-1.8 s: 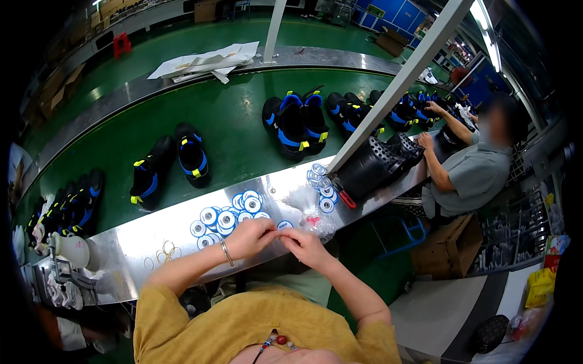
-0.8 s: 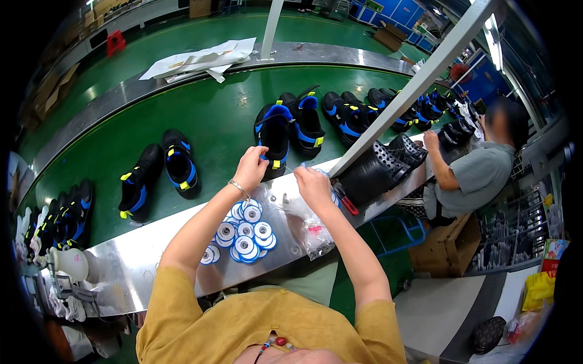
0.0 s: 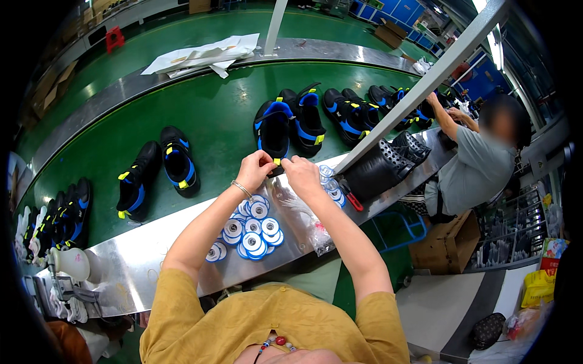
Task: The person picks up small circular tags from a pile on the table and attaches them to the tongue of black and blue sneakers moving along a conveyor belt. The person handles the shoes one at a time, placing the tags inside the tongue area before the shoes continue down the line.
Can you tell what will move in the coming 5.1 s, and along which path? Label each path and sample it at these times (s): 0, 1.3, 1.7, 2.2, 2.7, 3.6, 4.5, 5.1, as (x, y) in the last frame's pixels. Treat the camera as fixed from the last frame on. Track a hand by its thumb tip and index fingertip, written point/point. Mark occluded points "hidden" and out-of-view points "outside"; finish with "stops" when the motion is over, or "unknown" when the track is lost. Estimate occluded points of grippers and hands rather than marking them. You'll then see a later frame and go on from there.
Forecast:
black and blue sneaker: (272, 135) (260, 133) (254, 134) (251, 136) (248, 137) (236, 152) (241, 162) (250, 156)
round blue and white tag: hidden (264, 171) (255, 174) (248, 177) (246, 177) (230, 185) stops
left hand: (274, 163)/(270, 164) (264, 157)/(259, 158) (256, 158)/(260, 154) (255, 161)/(257, 151) (250, 156)/(249, 147) (236, 139)/(244, 135) (238, 159)/(235, 145) (250, 169)/(249, 146)
right hand: (288, 167)/(289, 165) (273, 154)/(272, 153) (264, 156)/(264, 154) (258, 161)/(260, 160) (259, 157)/(259, 156) (264, 130)/(266, 132) (253, 157)/(250, 154) (278, 146)/(276, 136)

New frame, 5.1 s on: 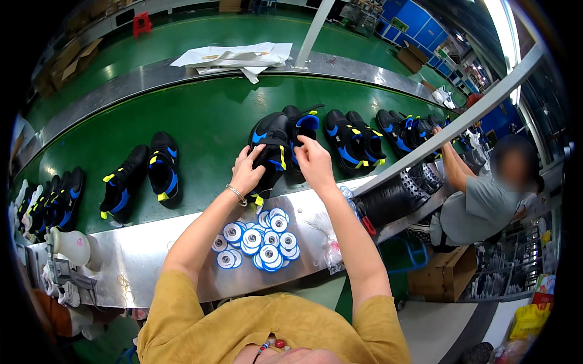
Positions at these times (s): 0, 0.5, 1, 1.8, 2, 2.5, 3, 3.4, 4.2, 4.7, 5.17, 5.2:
black and blue sneaker: (268, 155) (269, 155) (264, 158) (237, 160) (225, 167) stops
black and blue sneaker: (301, 136) (301, 136) (301, 136) (301, 136) (283, 155) (282, 161) (285, 168) (283, 166) (273, 162) (260, 161) (253, 161) (252, 162)
left hand: (260, 168)/(263, 144) (263, 178)/(255, 147) (261, 182)/(259, 155) (231, 156)/(223, 137) (273, 155)/(266, 133) (273, 162)/(272, 139) (270, 164)/(273, 146) (265, 163)/(269, 147) (255, 171)/(261, 164) (238, 174)/(243, 164) (233, 171)/(238, 159) (232, 170)/(237, 159)
right hand: (297, 149)/(297, 139) (286, 162)/(279, 149) (282, 169)/(273, 152) (282, 168)/(284, 161) (296, 149)/(301, 138) (293, 153)/(296, 141) (295, 161)/(290, 157) (284, 172)/(280, 158) (285, 147)/(286, 146) (267, 170)/(270, 169) (258, 178)/(262, 181) (261, 177)/(266, 181)

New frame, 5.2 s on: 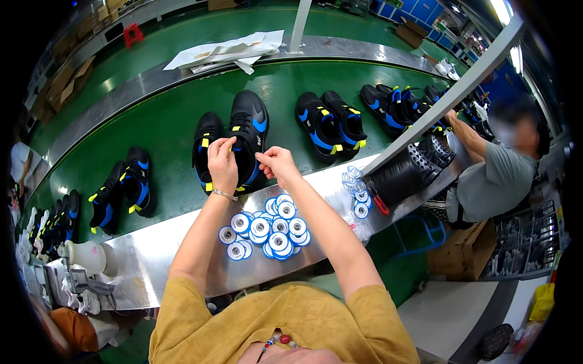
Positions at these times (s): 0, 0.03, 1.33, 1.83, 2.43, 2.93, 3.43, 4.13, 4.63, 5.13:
black and blue sneaker: (248, 139) (247, 140) (264, 138) stops
round blue and white tag: hidden hidden hidden hidden (307, 186) (317, 175) (320, 179) (339, 156) (350, 141) (349, 141)
left hand: (230, 151)/(234, 139) (229, 151)/(232, 139) (346, 227)/(350, 211) (305, 214)/(303, 204) (310, 186)/(306, 182) (316, 177)/(311, 176) (322, 174)/(322, 173) (330, 152)/(327, 147) (327, 148)/(325, 148) (326, 150)/(323, 149)
right hand: (257, 156)/(262, 159) (260, 155)/(266, 158) (350, 165)/(349, 164) (356, 172)/(355, 173) (327, 195)/(327, 195) (327, 179)/(328, 181) (327, 178)/(328, 178) (350, 154)/(351, 155) (346, 152)/(345, 151) (343, 154)/(342, 153)

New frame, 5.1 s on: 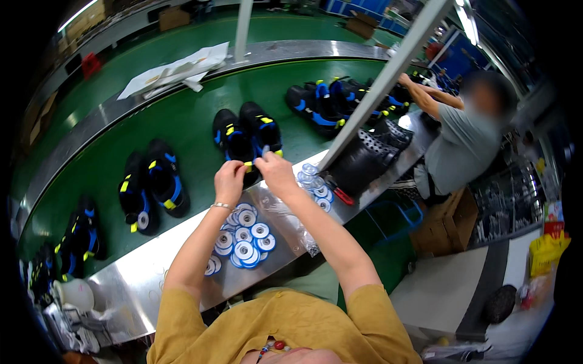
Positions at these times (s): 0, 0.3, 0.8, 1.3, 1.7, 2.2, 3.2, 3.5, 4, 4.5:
black and blue sneaker: (233, 142) (231, 142) (225, 134) (221, 134) (221, 133) (221, 130) (211, 142) (208, 147) stops
round blue and white tag: (266, 151) (260, 155) (250, 162) (240, 169) (239, 171) (236, 171) (221, 172) stops
left hand: (243, 167)/(241, 166) (235, 166)/(233, 167) (234, 153)/(236, 154) (224, 154)/(225, 155) (215, 159)/(217, 147) (214, 159)/(214, 144) (208, 171)/(207, 170) (204, 173)/(203, 173) (270, 203)/(272, 193) (298, 222)/(301, 210)
right hand: (262, 167)/(260, 167) (250, 168)/(250, 166) (239, 148)/(239, 148) (230, 150)/(230, 147) (223, 154)/(223, 149) (217, 159)/(217, 152) (254, 160)/(256, 158) (286, 173)/(287, 174) (281, 177)/(281, 177) (297, 136)/(294, 137)

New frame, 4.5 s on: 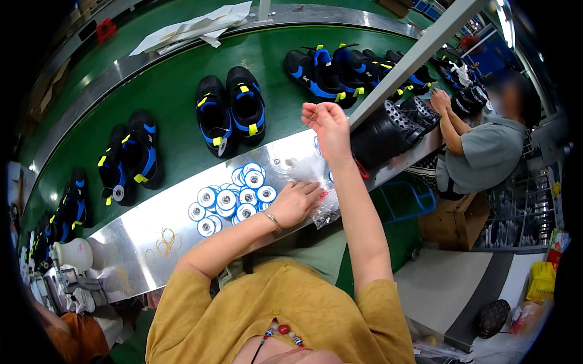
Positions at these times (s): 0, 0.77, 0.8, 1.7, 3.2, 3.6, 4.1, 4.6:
round blue and white tag: hidden hidden hidden (280, 186) (284, 138) (289, 132) (292, 132) (299, 137)
left hand: (315, 203)/(320, 190) (277, 190)/(274, 175) (277, 190)/(275, 174) (282, 196)/(282, 181) (286, 134)/(288, 130) (286, 126)/(290, 124) (292, 128)/(296, 129) (297, 130)/(297, 131)
right hand: (321, 106)/(318, 107) (299, 155)/(299, 154) (299, 156)/(298, 156) (298, 161)/(297, 162) (302, 140)/(301, 141) (309, 138)/(311, 139) (303, 129)/(305, 131) (303, 132)/(305, 130)

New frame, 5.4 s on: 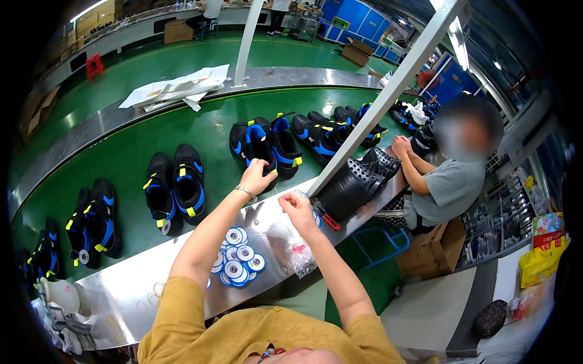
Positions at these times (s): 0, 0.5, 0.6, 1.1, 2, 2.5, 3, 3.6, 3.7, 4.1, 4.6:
black and blue sneaker: (252, 150) (250, 162) (249, 161) (248, 162) (245, 159) (242, 160) (241, 162) (237, 162) (237, 162) (236, 171) (232, 174)
round blue and white tag: hidden hidden hidden (280, 180) (258, 194) (255, 195) (252, 194) (247, 198) (247, 198) hidden hidden
left hand: (274, 175)/(266, 165) (256, 181)/(251, 183) (256, 183)/(253, 186) (253, 188)/(254, 188) (256, 184)/(256, 186) (249, 182)/(249, 184) (242, 185)/(243, 175) (240, 186)/(240, 172) (239, 185)/(239, 173) (229, 165)/(222, 153) (225, 160)/(234, 154)
right hand: (279, 200)/(279, 201) (270, 187)/(272, 186) (274, 187)/(275, 186) (271, 190)/(270, 190) (259, 178)/(260, 177) (256, 178)/(255, 181) (248, 178)/(251, 179) (241, 185)/(244, 185) (240, 185)/(244, 185) (248, 166)/(251, 168) (246, 165)/(243, 157)

